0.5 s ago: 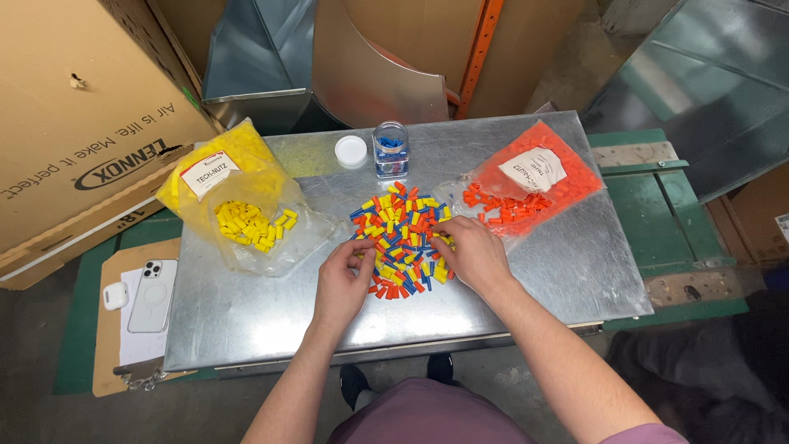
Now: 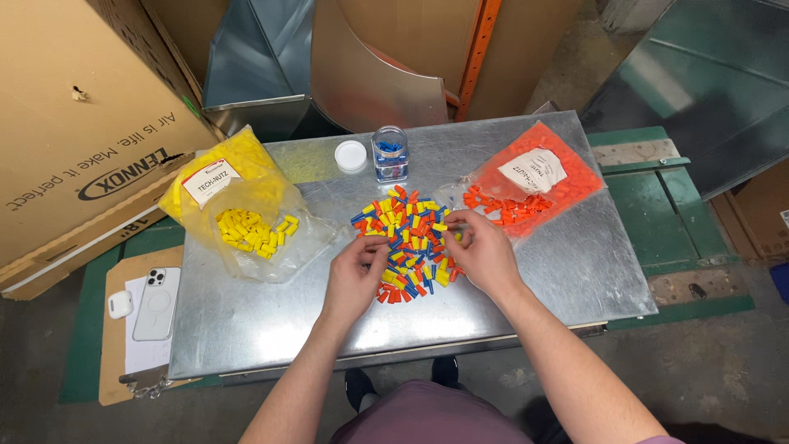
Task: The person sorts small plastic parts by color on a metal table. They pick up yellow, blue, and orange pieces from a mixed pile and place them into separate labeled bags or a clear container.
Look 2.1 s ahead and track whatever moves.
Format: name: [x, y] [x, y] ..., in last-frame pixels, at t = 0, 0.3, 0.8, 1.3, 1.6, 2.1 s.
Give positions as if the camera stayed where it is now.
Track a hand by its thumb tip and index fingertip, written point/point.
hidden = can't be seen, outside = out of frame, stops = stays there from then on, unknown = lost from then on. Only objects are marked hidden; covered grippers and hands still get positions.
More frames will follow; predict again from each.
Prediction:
yellow wire nut: [439, 227] [419, 234] [418, 233] [394, 228] [300, 214] hidden
left hand: [384, 250]/[385, 239] [410, 236]/[410, 227] [412, 237]/[412, 229] [393, 234]/[388, 221] [300, 223]/[295, 214] [285, 228]/[265, 217]
right hand: [445, 239]/[446, 224] [423, 243]/[424, 223] [421, 245]/[421, 225] [416, 241]/[414, 224] [424, 232]/[419, 220] [431, 228]/[426, 219]

